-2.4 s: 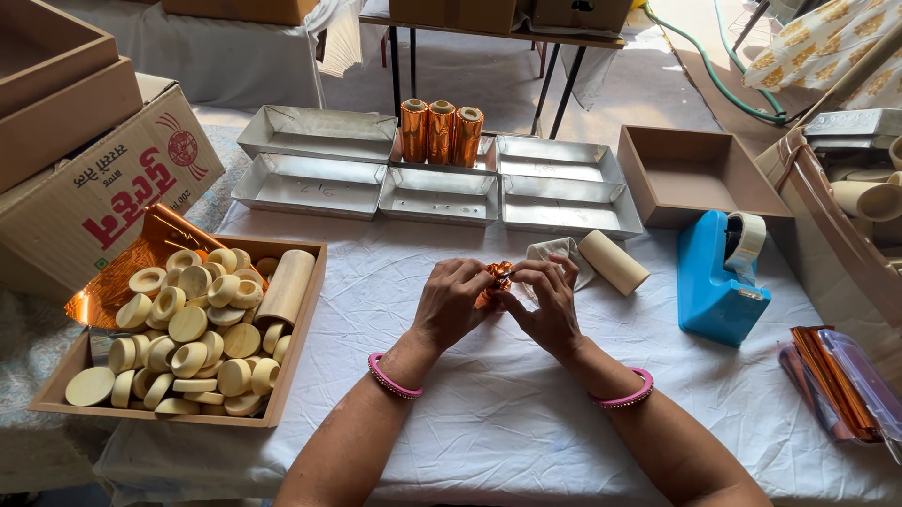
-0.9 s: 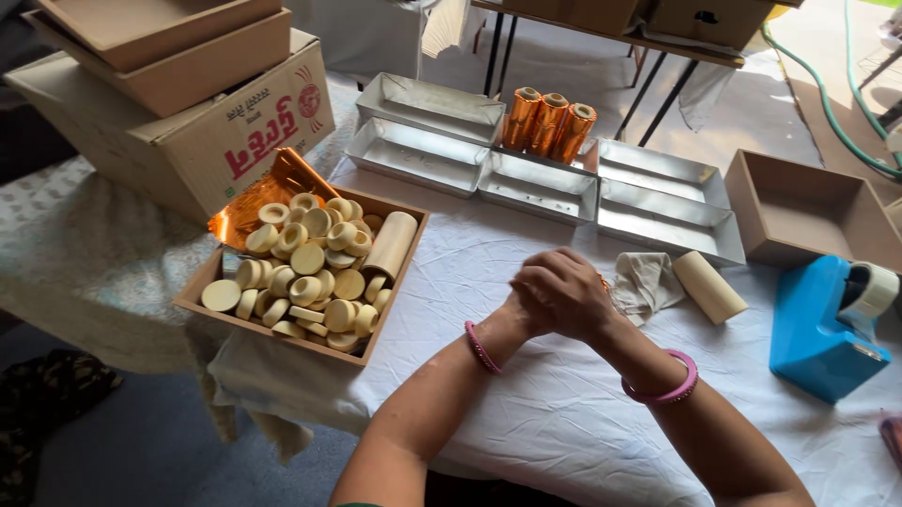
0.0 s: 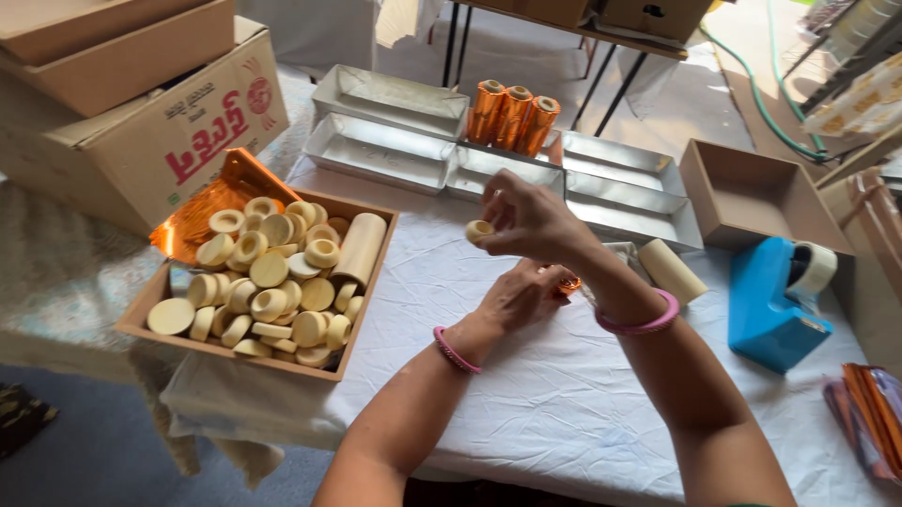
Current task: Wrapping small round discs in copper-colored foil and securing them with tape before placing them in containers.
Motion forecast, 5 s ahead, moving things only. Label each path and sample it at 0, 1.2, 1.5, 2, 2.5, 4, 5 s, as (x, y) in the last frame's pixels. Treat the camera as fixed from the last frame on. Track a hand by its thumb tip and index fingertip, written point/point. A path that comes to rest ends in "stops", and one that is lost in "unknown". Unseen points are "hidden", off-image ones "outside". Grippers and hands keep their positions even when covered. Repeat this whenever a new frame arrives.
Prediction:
short copper foil-wrapped tube: (565, 283) (549, 283) (553, 282) (554, 281) (558, 280) (575, 195) (575, 195)
small wooden ring cap: (479, 231) (555, 275) (562, 274) (563, 276) (567, 272) (586, 182) (586, 182)
plain bamboo tube: hidden hidden hidden hidden hidden outside (590, 287)
left hand: (565, 299)/(572, 270) (563, 310)/(560, 232) (566, 308)/(556, 238) (561, 309)/(559, 249) (566, 306)/(554, 225) (549, 303)/(544, 265) (588, 320)/(571, 252)
right hand: (478, 242)/(489, 204) (562, 282)/(552, 279) (562, 276)/(557, 269) (568, 274)/(561, 265) (555, 293)/(561, 242) outside (603, 278)/(609, 256)

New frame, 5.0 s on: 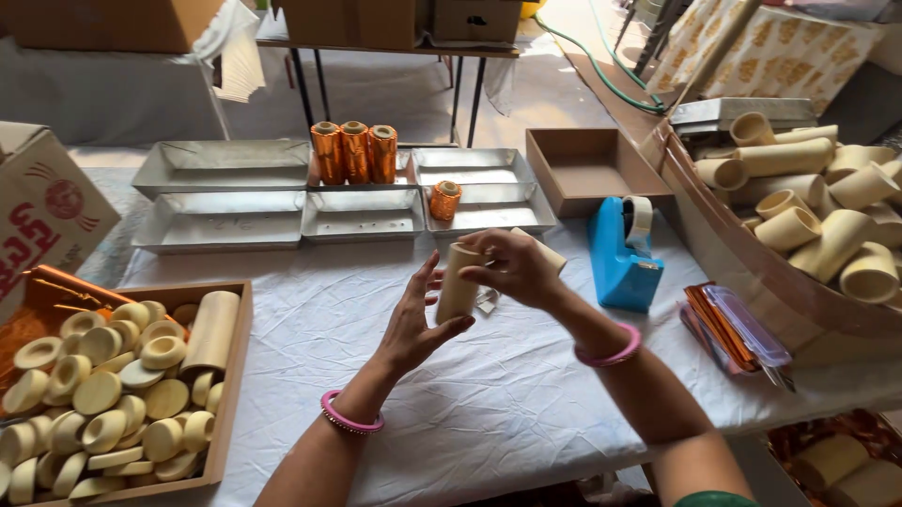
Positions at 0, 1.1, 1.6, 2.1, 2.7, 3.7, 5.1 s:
plain bamboo tube: (459, 283) (429, 300) (408, 292) (426, 286) (400, 275) hidden (434, 296)
off-white wiping cloth: (488, 297) (449, 272) (410, 295) (435, 275) (404, 309) (434, 273) (449, 297)
left hand: (469, 314)/(438, 256) (440, 322)/(426, 271) (387, 268)/(396, 245) (420, 311)/(408, 255) (387, 268)/(402, 253) (425, 247)/(444, 240) (451, 309)/(435, 266)
right hand: (466, 273)/(468, 250) (464, 248)/(458, 239) (407, 291)/(408, 247) (439, 264)/(422, 270) (401, 315)/(393, 273) (436, 257)/(437, 219) (462, 272)/(442, 259)

